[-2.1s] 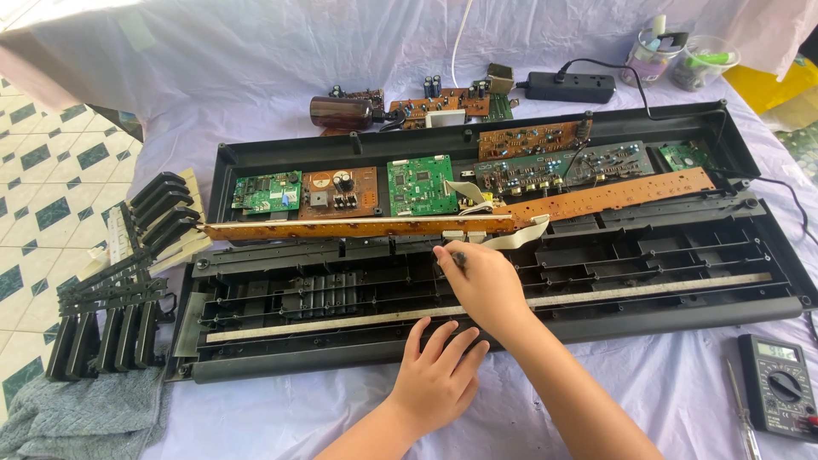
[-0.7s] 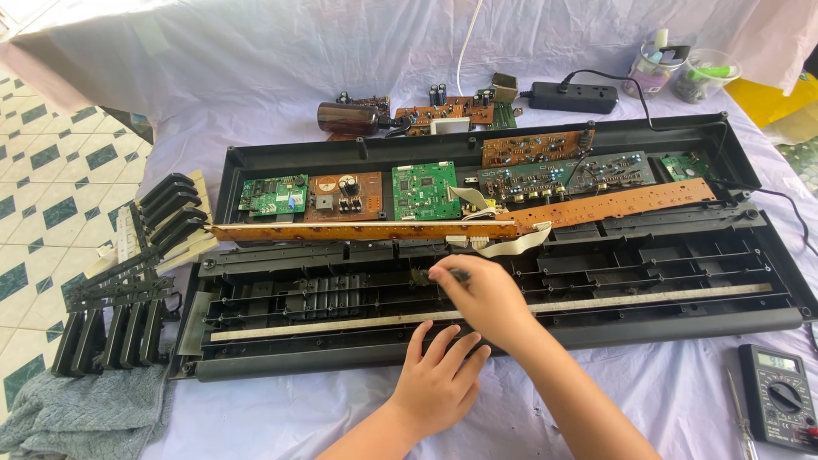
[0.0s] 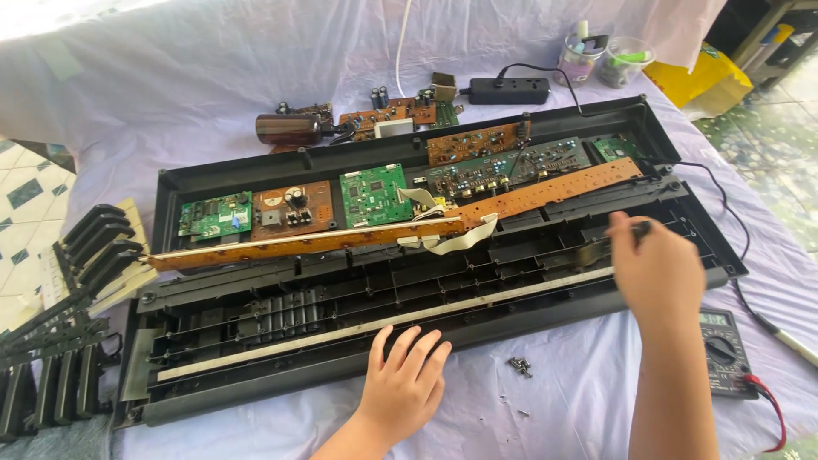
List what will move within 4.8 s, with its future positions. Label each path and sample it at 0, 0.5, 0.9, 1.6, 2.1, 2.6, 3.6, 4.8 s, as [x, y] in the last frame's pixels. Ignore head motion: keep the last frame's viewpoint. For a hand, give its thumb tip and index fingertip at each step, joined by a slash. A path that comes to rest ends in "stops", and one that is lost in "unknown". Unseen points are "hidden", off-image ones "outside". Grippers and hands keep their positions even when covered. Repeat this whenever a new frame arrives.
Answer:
small paintbrush with dark handle: [616, 241] [517, 290] [592, 274] [661, 255] [593, 275] [646, 233] [559, 237] [562, 206]
right hand: [620, 216]/[617, 243] [531, 282]/[519, 293] [599, 268]/[587, 275] [668, 240]/[655, 255] [611, 258]/[595, 273] [638, 218]/[644, 244] [557, 211]/[549, 248] [543, 197]/[553, 232]

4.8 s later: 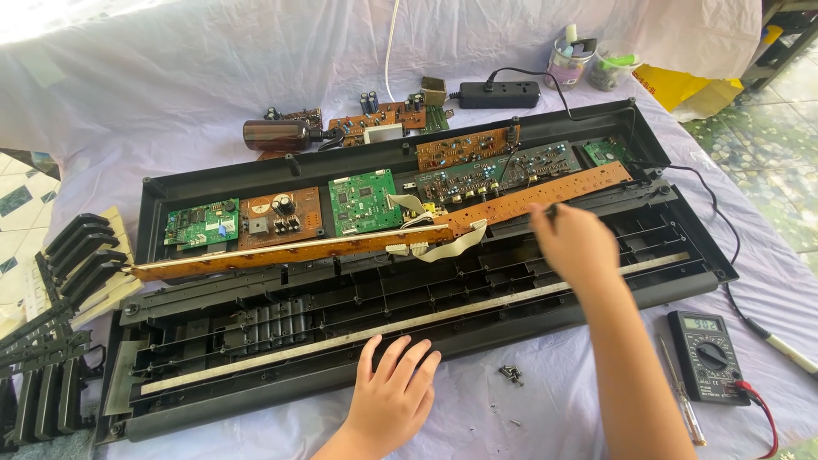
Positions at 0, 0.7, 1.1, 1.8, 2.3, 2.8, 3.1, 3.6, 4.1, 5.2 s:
small paintbrush with dark handle: [552, 213] [579, 209] [605, 212] [570, 224] [556, 213] [580, 214] [635, 208] [625, 208] [635, 215] [688, 207]
right hand: [534, 204]/[544, 240] [588, 186]/[570, 214] [608, 184]/[595, 217] [576, 196]/[565, 225] [547, 201]/[553, 226] [571, 198]/[571, 228] [653, 176]/[628, 209] [626, 184]/[620, 222] [644, 195]/[637, 196] [678, 196]/[676, 203]

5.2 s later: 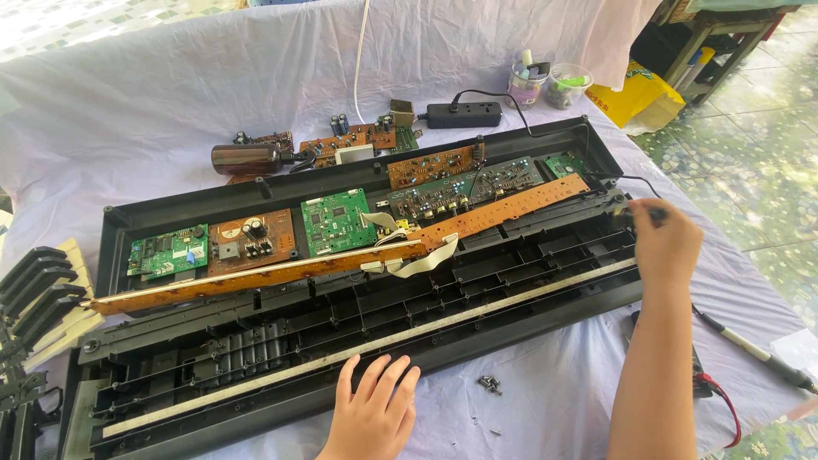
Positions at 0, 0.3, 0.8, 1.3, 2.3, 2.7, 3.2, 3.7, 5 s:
small paintbrush with dark handle: [642, 212] [661, 216] [665, 224] [715, 222] [615, 219] [659, 215] [611, 222] [572, 230] [518, 241]
right hand: [632, 203]/[631, 209] [679, 197]/[666, 201] [680, 209]/[669, 214] [712, 214]/[705, 220] [622, 191]/[612, 200] [658, 196]/[647, 201] [627, 187]/[612, 207] [552, 205]/[557, 228] [518, 207]/[515, 235]

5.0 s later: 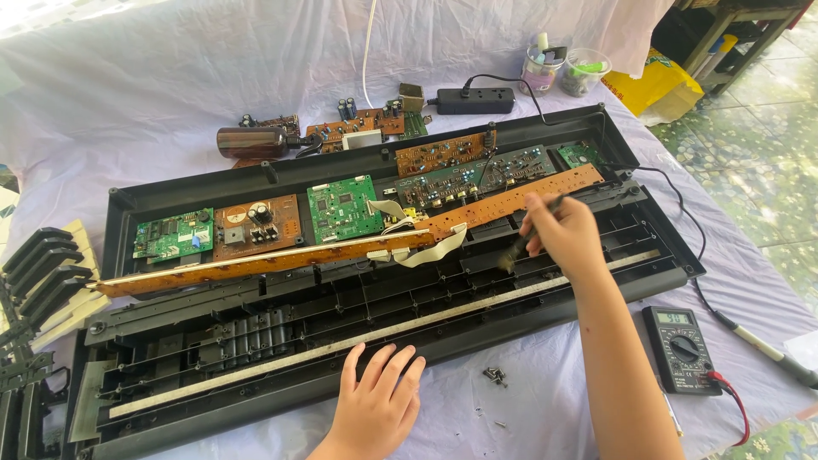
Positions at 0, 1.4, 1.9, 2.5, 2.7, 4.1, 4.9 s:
small paintbrush with dark handle: [529, 233] [521, 227] [483, 251] [471, 259] [480, 251] [514, 250] [575, 244]
right hand: [531, 197]/[526, 226] [532, 198]/[521, 220] [471, 229]/[475, 254] [458, 229]/[465, 259] [470, 219]/[475, 247] [497, 218]/[502, 249] [556, 220]/[579, 255]

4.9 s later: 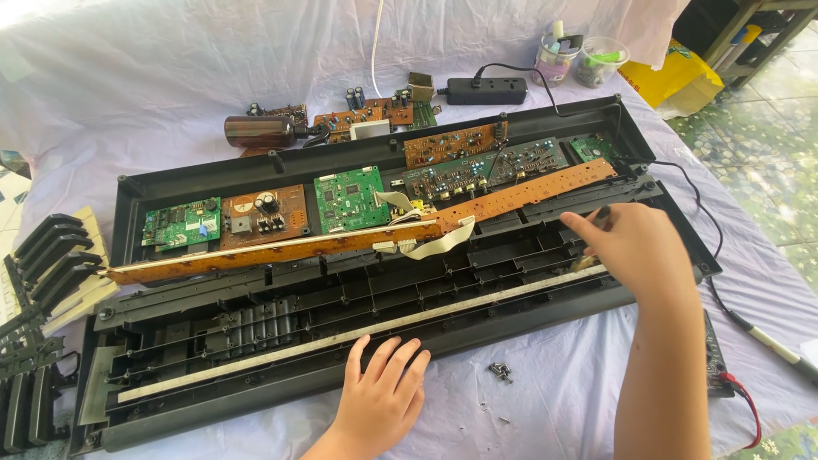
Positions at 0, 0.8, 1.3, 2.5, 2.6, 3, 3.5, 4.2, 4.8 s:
small paintbrush with dark handle: [587, 238] [562, 251] [568, 256] [570, 240] [578, 230] [581, 239] [582, 231] [621, 216] [625, 215]
right hand: [568, 213]/[590, 249] [550, 237]/[550, 255] [550, 249]/[553, 269] [567, 217]/[560, 242] [574, 216]/[565, 234] [576, 236]/[559, 248] [587, 222]/[573, 236] [608, 211]/[598, 219] [624, 195]/[608, 204]

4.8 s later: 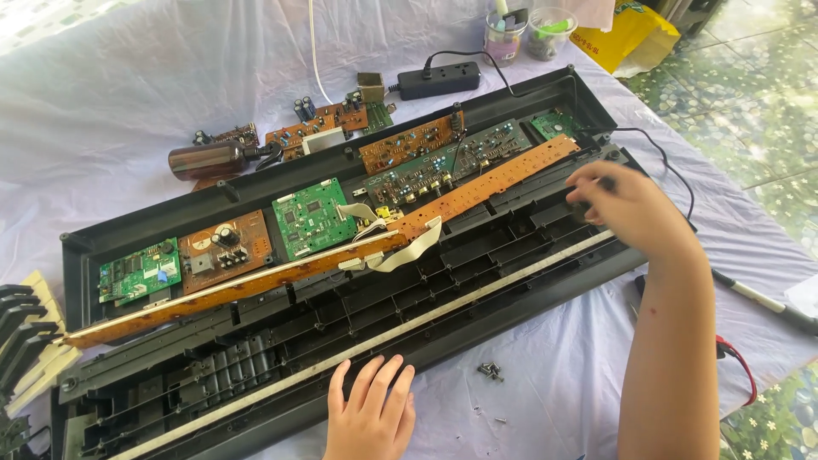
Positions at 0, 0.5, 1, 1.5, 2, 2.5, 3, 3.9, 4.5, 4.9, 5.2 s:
small paintbrush with dark handle: [592, 195] [540, 213] [495, 228] [527, 237] [612, 211] [645, 194] [652, 187] [619, 190] [623, 197] [610, 203] [596, 207]
right hand: [587, 175]/[574, 186] [535, 192]/[523, 208] [484, 229]/[471, 232] [518, 229]/[500, 237] [608, 196]/[585, 199] [642, 174]/[621, 174] [639, 180]/[618, 186] [605, 164]/[608, 199] [628, 146]/[618, 193] [595, 164]/[594, 213] [571, 180]/[578, 217]

